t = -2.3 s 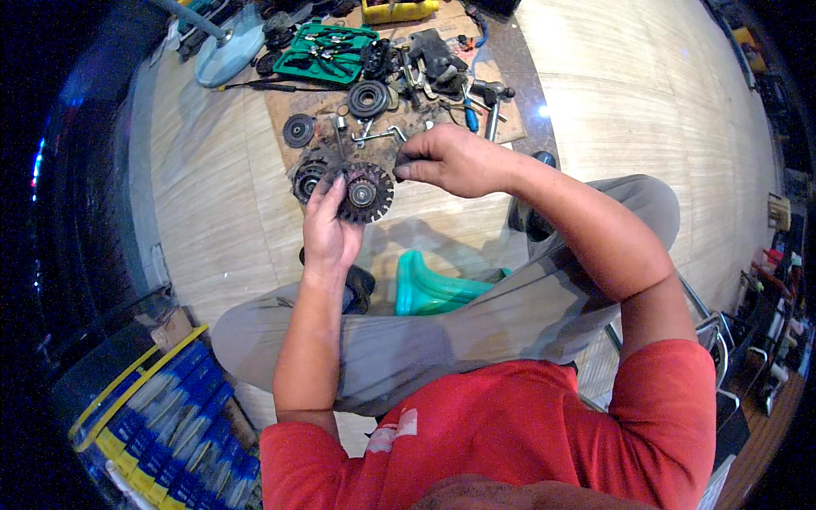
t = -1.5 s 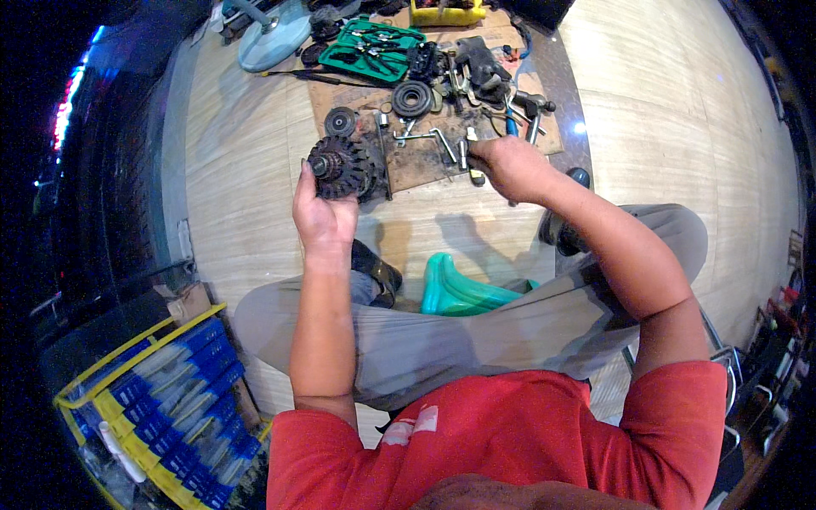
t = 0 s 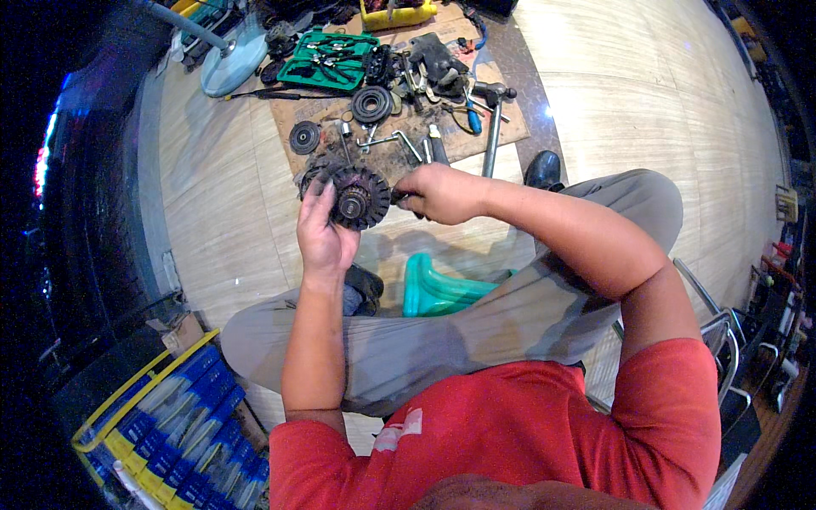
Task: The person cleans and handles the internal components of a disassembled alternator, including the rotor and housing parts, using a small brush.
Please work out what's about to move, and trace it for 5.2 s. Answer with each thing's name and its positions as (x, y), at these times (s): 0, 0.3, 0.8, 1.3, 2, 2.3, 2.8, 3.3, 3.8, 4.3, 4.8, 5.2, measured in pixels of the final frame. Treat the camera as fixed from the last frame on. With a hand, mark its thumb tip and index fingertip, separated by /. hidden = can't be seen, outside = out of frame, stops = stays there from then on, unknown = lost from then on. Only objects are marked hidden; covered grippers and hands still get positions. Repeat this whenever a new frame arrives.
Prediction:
dark slotted metal rotor: (358, 199) (358, 199) (296, 187) (260, 192) (358, 198) (353, 201) (294, 186) (279, 187) (356, 196) (354, 195) (307, 185) (271, 188)
left hand: (326, 187)/(335, 163) (327, 184)/(334, 163) (266, 186)/(279, 165) (230, 198)/(242, 172) (316, 184)/(341, 162) (318, 184)/(338, 165) (263, 190)/(278, 167) (248, 191)/(261, 169) (318, 185)/(333, 163) (318, 185)/(330, 164) (274, 184)/(288, 164) (244, 194)/(253, 170)
right hand: (405, 204)/(404, 198) (408, 147)/(407, 142) (415, 202)/(421, 200) (453, 166)/(456, 164) (394, 218)/(393, 206) (412, 152)/(410, 147) (429, 200)/(432, 196) (456, 188)/(447, 160) (397, 224)/(390, 202) (408, 165)/(411, 164) (413, 201)/(416, 197) (438, 162)/(431, 158)

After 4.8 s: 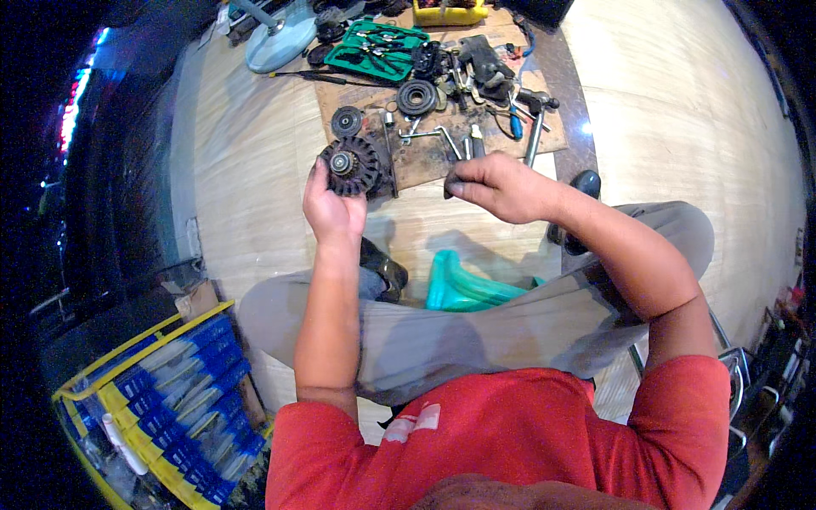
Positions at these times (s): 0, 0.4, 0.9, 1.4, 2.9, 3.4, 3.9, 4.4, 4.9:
dark slotted metal rotor: (349, 166) (312, 164) (357, 168) (400, 161) (298, 169) (386, 166) (415, 186) (342, 174) (341, 169)
left hand: (316, 160)/(333, 142) (284, 165)/(296, 143) (324, 164)/(343, 146) (379, 164)/(382, 135) (271, 172)/(284, 140) (386, 163)/(381, 131) (421, 194)/(410, 155) (339, 163)/(331, 149) (317, 170)/(321, 142)
right hand: (456, 192)/(458, 190) (481, 159)/(474, 155) (453, 205)/(442, 160) (431, 186)/(436, 192) (639, 71)/(636, 69) (540, 131)/(530, 71) (457, 182)/(445, 170) (455, 198)/(455, 190) (517, 115)/(508, 111)

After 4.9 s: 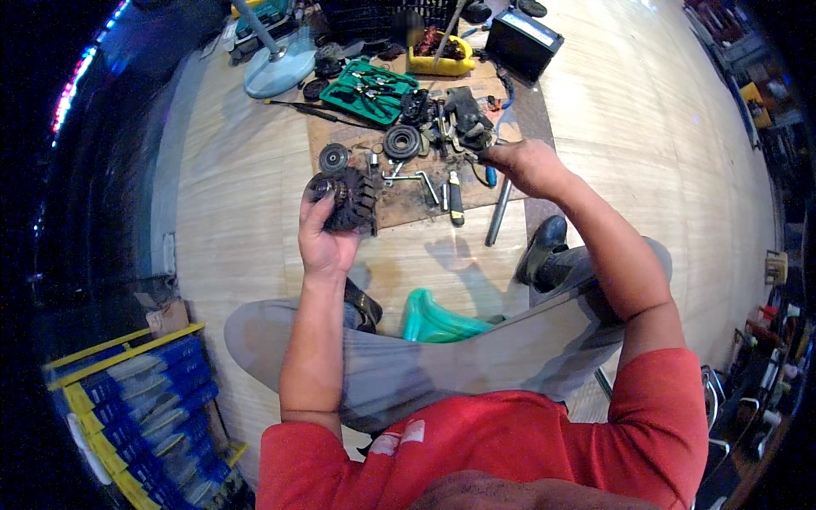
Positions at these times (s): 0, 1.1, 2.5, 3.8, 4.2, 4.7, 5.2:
dark slotted metal rotor: (343, 199) (400, 215) (329, 194) (410, 224) (413, 225) (382, 205) (334, 195)
left hand: (323, 197)/(327, 172) (400, 230)/(389, 184) (300, 195)/(309, 170) (415, 231)/(406, 190) (420, 231)/(411, 190) (390, 202)/(374, 180) (322, 190)/(320, 176)
right hand: (498, 164)/(490, 160) (469, 236)/(451, 185) (484, 174)/(484, 170) (460, 211)/(460, 209) (465, 214)/(458, 205) (460, 233)/(464, 227) (500, 160)/(501, 158)

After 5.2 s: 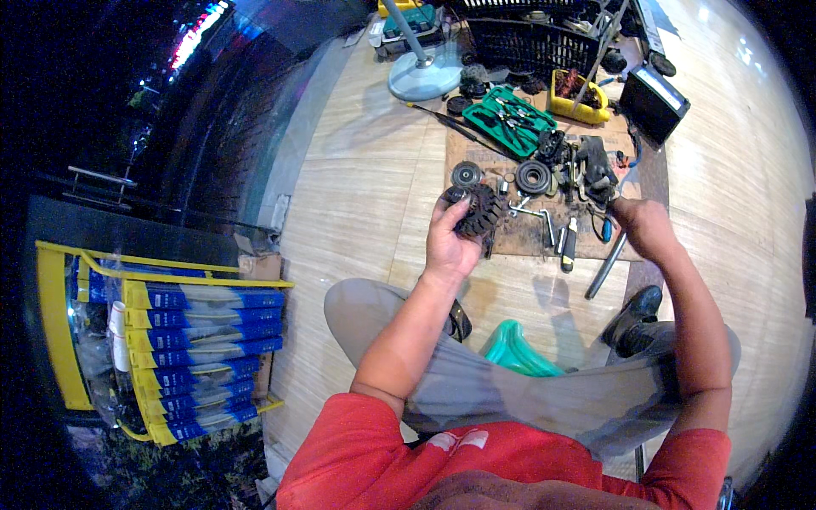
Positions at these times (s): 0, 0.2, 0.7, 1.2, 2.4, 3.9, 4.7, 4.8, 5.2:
dark slotted metal rotor: (473, 209) (468, 215) (482, 222) (526, 250) (473, 212) (497, 226) (482, 223) (495, 229) (518, 245)
left hand: (464, 202)/(464, 189) (453, 203)/(463, 188) (464, 216)/(468, 194) (523, 255)/(522, 219) (457, 204)/(463, 190) (496, 221)/(494, 205) (469, 224)/(474, 196) (480, 230)/(483, 202) (515, 251)/(519, 216)
right hand: (622, 217)/(623, 215) (648, 196)/(648, 195) (698, 197)/(688, 190) (576, 260)/(570, 221) (596, 238)/(598, 238) (566, 270)/(564, 269) (610, 226)/(610, 224) (606, 232)/(609, 230) (563, 291)/(555, 238)

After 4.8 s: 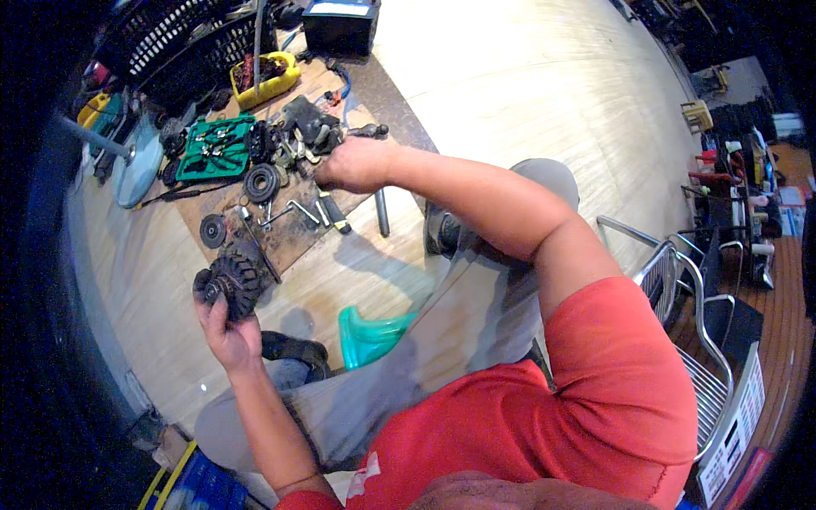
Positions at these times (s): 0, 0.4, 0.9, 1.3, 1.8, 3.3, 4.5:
dark slotted metal rotor: (229, 287) (253, 285) (280, 286) (249, 279) (214, 289) (246, 278) (219, 308)
left hand: (218, 302)/(203, 275) (252, 294)/(235, 259) (281, 302)/(257, 260) (246, 282)/(230, 260) (195, 303)/(189, 278) (245, 278)/(230, 258) (204, 325)/(200, 281)
right hand: (330, 188)/(333, 183) (329, 279)/(286, 239) (309, 253)/(303, 252) (308, 263)/(307, 259) (328, 193)/(326, 189) (318, 268)/(323, 260) (325, 186)/(327, 182)

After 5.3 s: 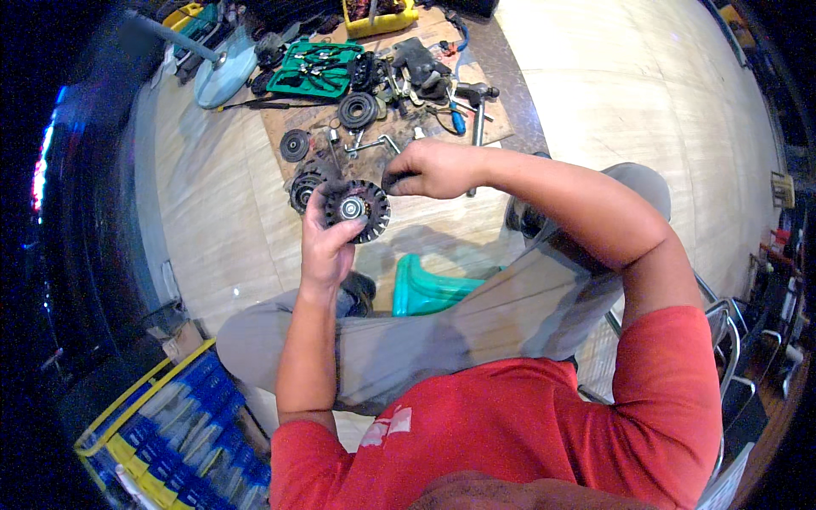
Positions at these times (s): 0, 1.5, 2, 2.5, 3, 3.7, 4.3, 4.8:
dark slotted metal rotor: (356, 210) (348, 212) (347, 206) (341, 196) (357, 208) (353, 203) (362, 211) (351, 202)
left hand: (357, 222)/(342, 183) (348, 226)/(332, 179) (343, 213)/(334, 175) (336, 197)/(330, 167) (349, 212)/(349, 176) (356, 201)/(343, 179) (357, 212)/(351, 180) (356, 204)/(345, 176)
right hand: (394, 198)/(387, 188) (396, 201)/(378, 182) (391, 191)/(394, 180) stops

